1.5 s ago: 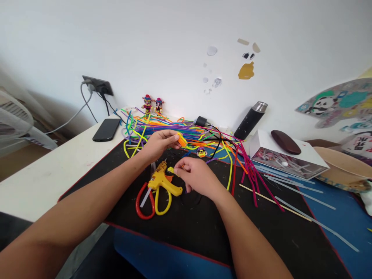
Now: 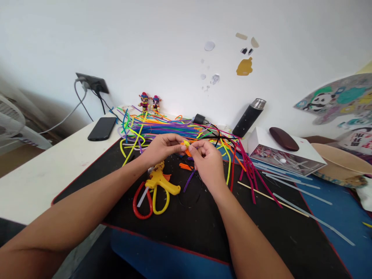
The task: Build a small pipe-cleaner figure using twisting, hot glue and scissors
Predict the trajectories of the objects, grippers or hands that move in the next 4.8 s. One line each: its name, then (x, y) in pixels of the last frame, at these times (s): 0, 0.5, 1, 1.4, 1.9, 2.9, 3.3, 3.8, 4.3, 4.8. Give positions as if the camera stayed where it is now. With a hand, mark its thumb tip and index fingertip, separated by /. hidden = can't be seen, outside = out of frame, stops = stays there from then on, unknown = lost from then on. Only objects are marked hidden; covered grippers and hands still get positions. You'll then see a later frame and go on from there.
orange pipe-cleaner figure body: (187, 151) (186, 150) (181, 142) (184, 146) (185, 148) (185, 149) (186, 147) (186, 145) (183, 152) (185, 149)
left hand: (189, 151)/(186, 147) (190, 147)/(186, 146) (183, 136)/(181, 136) (186, 140)/(183, 141) (186, 142)/(184, 143) (188, 145)/(184, 145) (190, 146)/(185, 149) (186, 145)/(189, 144) (187, 145)/(183, 150) (185, 146)/(189, 147)
right hand: (190, 146)/(191, 149) (189, 146)/(187, 150) (201, 136)/(204, 146) (183, 148)/(187, 144) (185, 147)/(185, 154) (182, 152)/(184, 149) (186, 150)/(189, 155) (188, 144)/(185, 156) (184, 146)/(183, 159) (185, 144)/(183, 159)

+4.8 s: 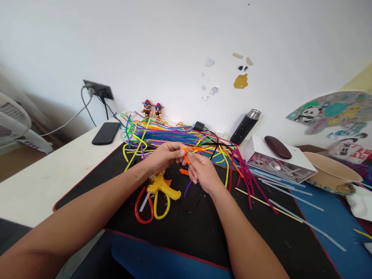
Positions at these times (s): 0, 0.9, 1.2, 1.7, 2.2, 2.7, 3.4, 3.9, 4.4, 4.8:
orange pipe-cleaner figure body: (186, 155) (185, 156) (185, 155) (185, 154) (184, 154) (183, 154) (184, 147) (182, 144) (184, 147) (183, 149)
small yellow pipe-cleaner piece: hidden hidden hidden (183, 158) (180, 158) (180, 156) (183, 152) (181, 149) (183, 151) (180, 152)
left hand: (187, 153)/(189, 154) (189, 151)/(184, 157) (188, 151)/(184, 157) (186, 149)/(184, 156) (186, 150)/(183, 156) (187, 148)/(180, 156) (185, 147)/(190, 150) (182, 140)/(181, 149) (185, 145)/(184, 152) (182, 142)/(182, 154)
right hand: (187, 151)/(184, 165) (182, 156)/(180, 164) (184, 156)/(182, 166) (184, 153)/(184, 167) (182, 154)/(179, 167) (181, 156)/(180, 166) (185, 152)/(181, 165) (183, 154)/(181, 163) (181, 156)/(184, 165) (178, 161)/(183, 159)

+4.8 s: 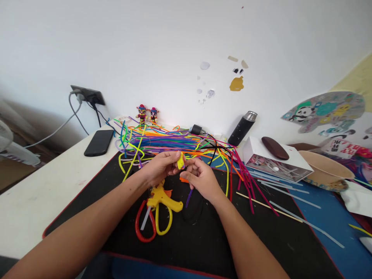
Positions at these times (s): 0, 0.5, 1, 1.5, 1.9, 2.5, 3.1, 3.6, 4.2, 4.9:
orange pipe-cleaner figure body: (184, 158) hidden hidden hidden hidden hidden (184, 157) (184, 158) (166, 139) (171, 141)
small yellow pipe-cleaner piece: (181, 161) (181, 165) (182, 163) (182, 167) (183, 165) (181, 168) (181, 157) (181, 160) (166, 141) (169, 143)
left hand: (183, 153)/(183, 163) (187, 157)/(181, 172) (188, 165)/(185, 172) (190, 169)/(184, 175) (189, 166)/(181, 171) (189, 168)/(183, 174) (186, 162)/(183, 158) (183, 161)/(182, 158) (167, 137)/(163, 142) (169, 141)/(168, 143)
right hand: (179, 172)/(184, 168) (175, 175)/(181, 158) (178, 173)/(182, 157) (176, 177)/(179, 158) (178, 175)/(181, 154) (174, 178)/(176, 159) (184, 164)/(183, 165) (183, 165)/(184, 167) (194, 168)/(192, 168) (194, 171)/(193, 172)

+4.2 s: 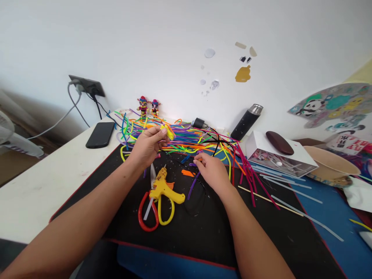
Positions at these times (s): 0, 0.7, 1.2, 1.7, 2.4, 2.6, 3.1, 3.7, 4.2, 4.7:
orange pipe-cleaner figure body: (169, 131) (173, 134) (174, 136) (173, 135) (164, 126) (170, 134) (172, 134) (176, 139) (177, 141) (178, 141)
small yellow pipe-cleaner piece: (169, 133) (172, 135) (172, 137) (172, 136) (163, 129) (169, 135) (171, 135) (174, 138) (175, 139) (176, 140)
yellow hot glue gun: (162, 188) (162, 188) (162, 188) (161, 187) (186, 155) (197, 148) (201, 145) (201, 150) stops
small purple pipe-cleaner piece: (192, 165) (192, 165) (184, 168) stops
left hand: (169, 129)/(166, 135) (172, 133)/(170, 136) (174, 135)/(172, 137) (173, 135)/(170, 137) (163, 126)/(160, 131) (172, 134)/(169, 136) (173, 133)/(170, 137) (179, 140)/(175, 139) (182, 142)/(178, 141) (181, 143)/(178, 142)
right hand: (196, 162)/(195, 162) (196, 164)/(195, 165) (187, 166)/(184, 166) (160, 205)/(168, 187) (185, 159)/(182, 165) (198, 150)/(190, 156) (205, 149)/(193, 152) (199, 149)/(189, 161) (200, 149)/(192, 165) (200, 149)/(194, 166)

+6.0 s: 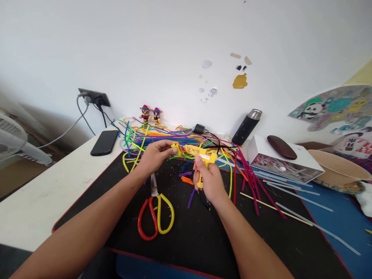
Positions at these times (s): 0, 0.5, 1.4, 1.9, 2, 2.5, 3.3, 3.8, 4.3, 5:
left hand: (182, 151)/(177, 148) (180, 148)/(175, 145) (176, 145)/(173, 142) (176, 144)/(172, 142) (176, 144)/(172, 142) (176, 146)/(172, 143) (180, 150)/(175, 147) (180, 150)/(176, 147) (179, 148)/(173, 145) (175, 144)/(171, 143)
right hand: (197, 155)/(194, 172) (196, 155)/(194, 173) (195, 155)/(195, 173) (195, 156)/(194, 177) (194, 156)/(194, 178) (193, 157)/(193, 180) stops

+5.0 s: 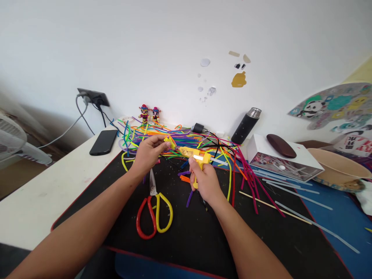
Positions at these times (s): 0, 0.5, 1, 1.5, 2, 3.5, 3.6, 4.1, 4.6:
orange pipe-cleaner figure body: (171, 142) (157, 132) (161, 135) (165, 137) (166, 138) (184, 154) (184, 155) (185, 157) (182, 155)
small yellow pipe-cleaner piece: (170, 143) (156, 132) (160, 136) (164, 138) (165, 138) (182, 156) (183, 156) (184, 159) (181, 156)
yellow hot glue gun: (195, 157) (191, 161) (172, 177) (163, 188) (162, 192) stops
small purple pipe-cleaner piece: (184, 173) (184, 173) (183, 173) (181, 173) (180, 173) (189, 156) stops
left hand: (174, 143)/(169, 142) (158, 131)/(154, 134) (162, 134)/(157, 137) (166, 137)/(162, 140) (167, 138)/(164, 140) (187, 157)/(182, 156) (187, 158)/(183, 155) (190, 163)/(185, 157) (188, 159)/(183, 156)
right hand: (189, 156)/(191, 179) (181, 164)/(184, 178) (165, 184)/(174, 181) (162, 199)/(171, 190) (186, 170)/(182, 167) (192, 159)/(193, 161) (191, 160)/(192, 161) (191, 161)/(191, 161) (191, 161)/(186, 159)

